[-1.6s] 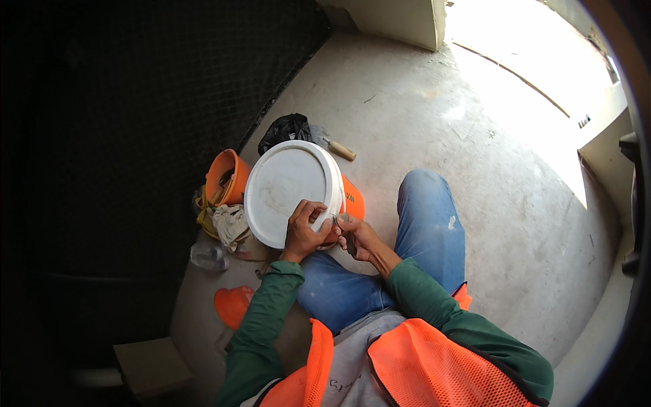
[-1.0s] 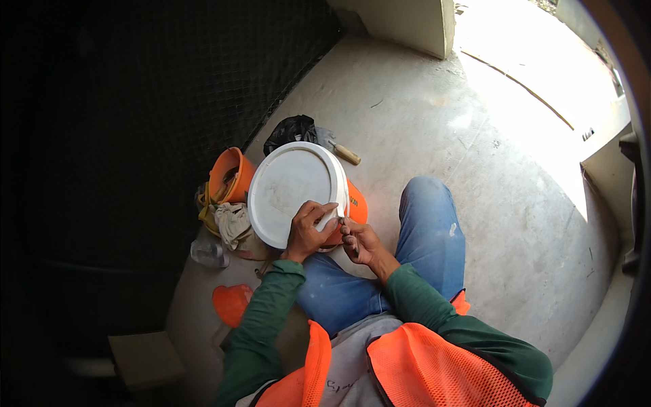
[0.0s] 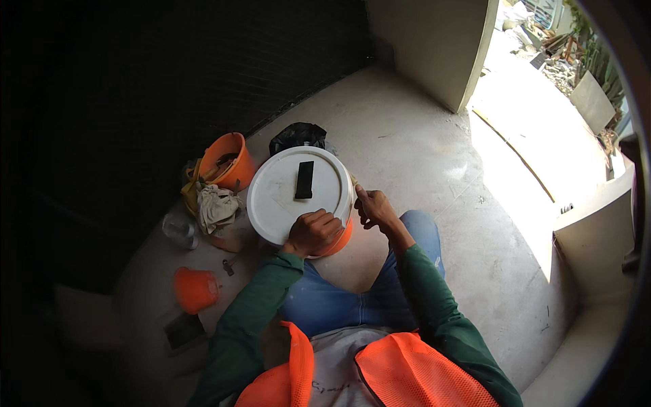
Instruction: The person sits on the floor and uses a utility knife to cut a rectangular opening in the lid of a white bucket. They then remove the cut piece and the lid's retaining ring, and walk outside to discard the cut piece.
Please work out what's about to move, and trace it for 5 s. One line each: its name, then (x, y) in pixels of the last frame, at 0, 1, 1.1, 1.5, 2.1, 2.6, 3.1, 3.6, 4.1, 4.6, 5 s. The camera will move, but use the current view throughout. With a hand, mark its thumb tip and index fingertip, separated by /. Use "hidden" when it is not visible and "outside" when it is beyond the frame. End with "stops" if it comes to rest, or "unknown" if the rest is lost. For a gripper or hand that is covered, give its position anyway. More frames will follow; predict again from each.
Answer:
orange plastic bucket: (338, 238) (325, 247) (326, 247) (326, 246) (328, 248) (313, 244) (315, 241) (321, 234) (329, 248) stops
round white bucket lid: (299, 195) (299, 198) (299, 199) (300, 200) (300, 201) (295, 195) (296, 193) (293, 187) (314, 196) stops
white plastic seal strip: (351, 201) (344, 219) (344, 219) (345, 216) (347, 218) (396, 161) (351, 192) (365, 205) (398, 246) (382, 291) (361, 230)
left hand: (337, 226)/(334, 228) (269, 226)/(256, 229) (267, 225)/(256, 227) (268, 227)/(256, 230) (267, 228)/(254, 230) (254, 186)/(248, 177) (257, 181)/(251, 173) (267, 212)/(249, 217) (277, 179)/(273, 166) (273, 188)/(255, 182) (279, 221)/(266, 219)
right hand: (354, 181)/(356, 206) (346, 219)/(349, 230) (347, 220)/(349, 230) (347, 216)/(342, 230) (356, 214)/(356, 225) (443, 142)/(447, 151) (340, 187)/(348, 183) (349, 189)/(351, 191) (409, 266)/(414, 270) (358, 237)/(364, 227) (355, 238)/(361, 242)

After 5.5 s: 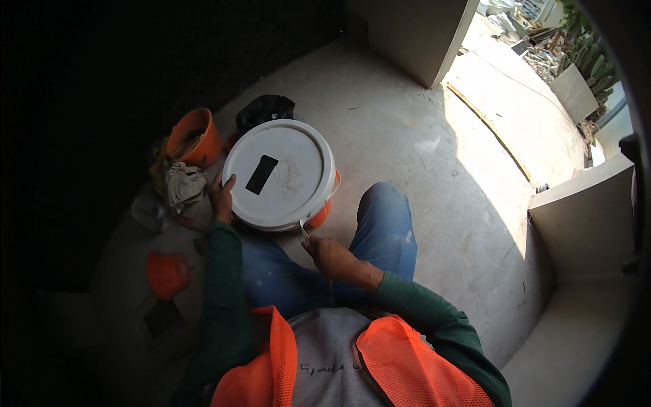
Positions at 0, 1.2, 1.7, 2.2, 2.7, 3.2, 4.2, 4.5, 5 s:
orange plastic bucket: (318, 214) (315, 229) (302, 236) (304, 231) (292, 227) (295, 226) (294, 227) (304, 222) (306, 218)
round white bucket lid: (278, 174) (285, 180) (291, 179) (287, 178) (289, 170) (288, 169) (290, 171) (293, 167) (296, 163)
white plastic seal strip: (305, 233) (330, 230) (408, 227) (340, 221) (332, 230) (338, 231) (347, 234) (367, 266) (377, 262)
left hand: (233, 176)/(228, 166) (240, 189)/(231, 182) (253, 153)/(245, 139) (240, 175)/(235, 169) (249, 146)/(247, 138) (249, 144)/(247, 137) (249, 145)/(245, 140) (250, 141)/(242, 139) (249, 147)/(242, 149)
right hand: (308, 245)/(315, 249) (327, 233)/(333, 247) (433, 226)/(434, 216) (338, 227)/(345, 237) (346, 248)/(344, 245) (351, 245)/(359, 256) (362, 252)/(369, 268) (329, 225)/(331, 234) (325, 216)/(329, 222)

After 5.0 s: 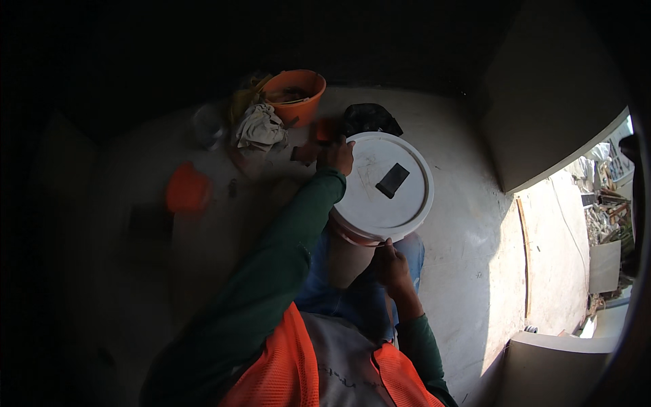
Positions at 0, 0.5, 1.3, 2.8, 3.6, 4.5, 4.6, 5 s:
orange plastic bucket: (356, 236) (349, 244) (349, 238) (348, 226) (344, 235) (380, 236) (379, 237) (352, 220)
round white bucket lid: (379, 186) (376, 188) (374, 178) (363, 175) (375, 182) (386, 185) stops
white plastic seal strip: (393, 310) (378, 319) hidden (480, 227) (460, 163) (465, 169) stops
left hand: (352, 144)/(342, 140) (350, 141)/(341, 141) (345, 134)/(336, 132) (339, 137)/(332, 130) (356, 150)/(339, 136) (367, 149)/(363, 135) (367, 150)/(363, 136) (315, 150)/(314, 146)
right hand: (378, 248)/(375, 253) (391, 247)/(391, 257) (474, 316)/(466, 330) (579, 262)/(578, 257) (479, 203)/(485, 199) (383, 97)/(387, 99) (384, 106)/(391, 104) (395, 154)/(406, 139)

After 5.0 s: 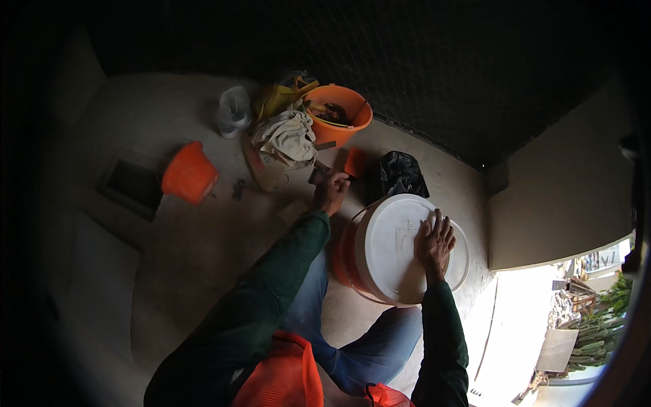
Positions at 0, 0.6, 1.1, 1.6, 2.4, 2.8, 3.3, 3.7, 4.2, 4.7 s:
orange plastic bucket: (348, 259) (340, 254) (344, 298) (321, 323) (348, 263) stops
left hand: (346, 187)/(345, 181) (287, 216)/(283, 209) (386, 211)/(377, 182) (382, 213)/(372, 199) (383, 237)/(368, 211) (375, 240)/(368, 212) (397, 240)/(412, 227) (402, 237)/(414, 223) (400, 233)/(412, 220) (413, 282)/(423, 292)
right hand: (426, 223)/(439, 211) (424, 224)/(439, 211) (421, 224)/(437, 212) (411, 236)/(425, 221) (414, 262)/(433, 246) (413, 263)/(432, 247) (412, 259)/(431, 253) (416, 254)/(430, 256) (413, 282)/(422, 297) (397, 294)/(399, 310)

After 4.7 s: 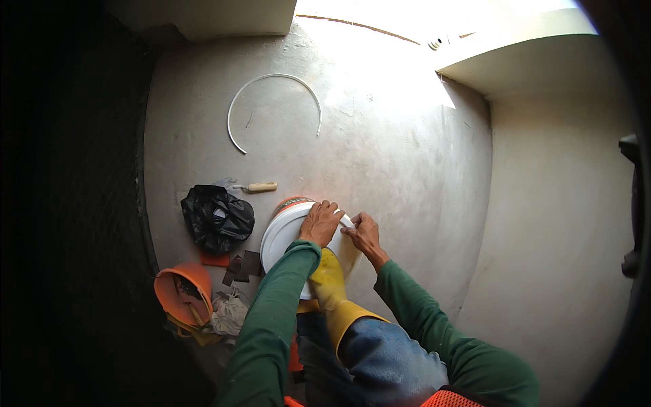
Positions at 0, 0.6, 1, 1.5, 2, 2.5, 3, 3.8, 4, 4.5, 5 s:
round white bucket lid: (303, 249) (305, 246) (305, 243) (304, 247) (304, 245) (306, 246) (315, 274) (340, 331) (347, 345) (343, 310) (312, 265)
left hand: (332, 225)/(340, 211) (335, 222)/(340, 218) (339, 222)/(340, 217) (345, 225)/(346, 219) (343, 226)/(346, 220) (342, 226)/(345, 220) (349, 257)/(355, 250) (285, 338)/(291, 327) (296, 360)/(295, 348) (318, 345)/(303, 329) (290, 303)/(294, 294)
right hand: (341, 230)/(354, 222) (340, 232)/(351, 226) (341, 232)/(353, 227) (344, 231)/(356, 226) (348, 229)/(358, 227) (347, 232)/(357, 227) (356, 255)/(365, 248) (376, 318)/(387, 317) (375, 332)/(384, 329) (399, 286)/(409, 268) (426, 281)/(433, 276)

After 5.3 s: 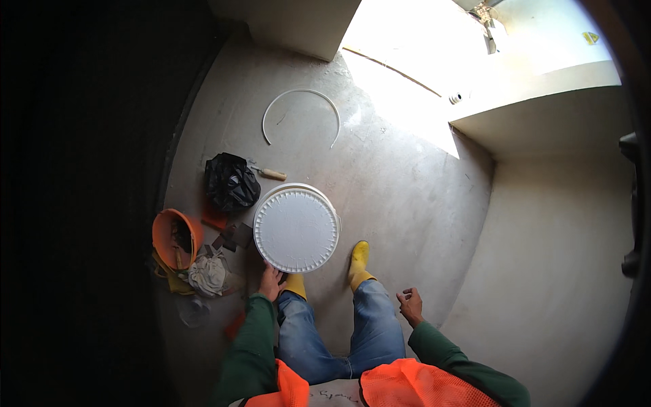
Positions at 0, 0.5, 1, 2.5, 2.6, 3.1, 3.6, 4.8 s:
white plastic seal strip: (302, 90) (302, 90) (302, 90) (478, 42) (474, 28) (452, 6) outside outside
left hand: (265, 259)/(274, 259) (261, 287)/(250, 287) (338, 261)/(326, 253) outside outside outside outside outside
right hand: (397, 295)/(405, 293) (422, 284)/(427, 284) (409, 185)/(411, 187) (495, 21)/(497, 11) (486, 20)/(483, 9) outside outside outside

